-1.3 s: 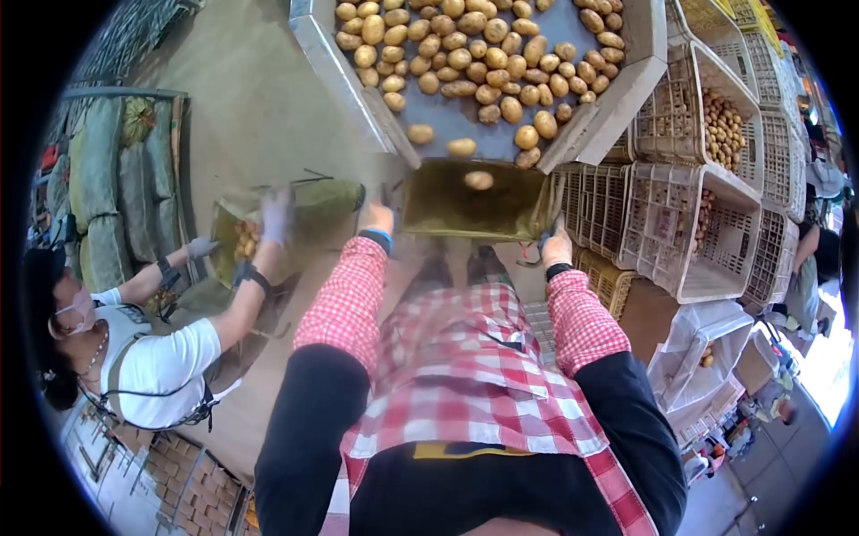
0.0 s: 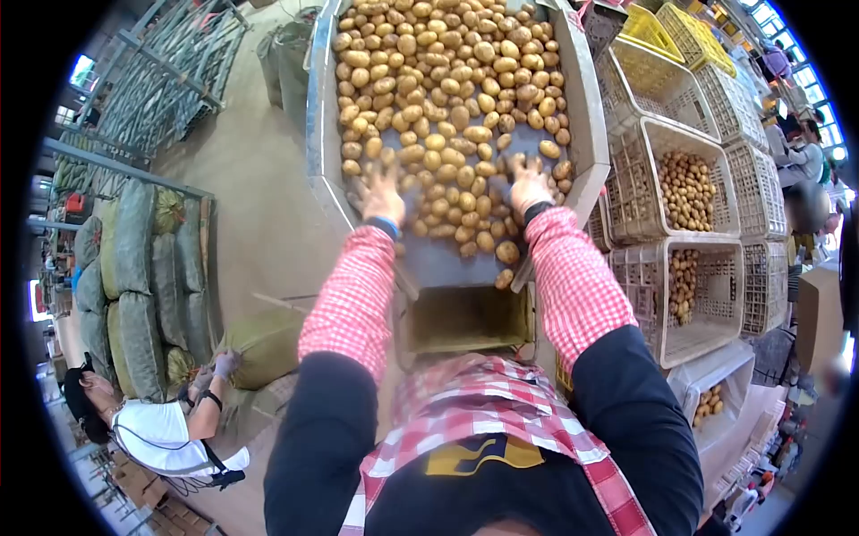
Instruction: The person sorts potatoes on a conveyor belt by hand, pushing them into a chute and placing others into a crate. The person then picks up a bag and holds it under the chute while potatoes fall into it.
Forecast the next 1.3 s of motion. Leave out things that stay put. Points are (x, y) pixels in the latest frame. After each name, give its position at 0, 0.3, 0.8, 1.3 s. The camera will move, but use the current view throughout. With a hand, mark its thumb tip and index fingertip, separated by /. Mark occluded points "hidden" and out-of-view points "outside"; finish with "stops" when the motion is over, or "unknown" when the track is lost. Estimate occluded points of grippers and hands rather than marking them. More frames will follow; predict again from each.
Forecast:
bunch of yellow potatoes: (454, 190) (454, 228) (457, 239) (456, 216)
left hand: (414, 188)/(395, 162) (448, 243)/(433, 211) (449, 287)/(452, 267) (361, 53)/(349, 36)
right hand: (501, 180)/(514, 159) (486, 253)/(475, 228) (479, 311)/(471, 305) (535, 53)/(546, 38)

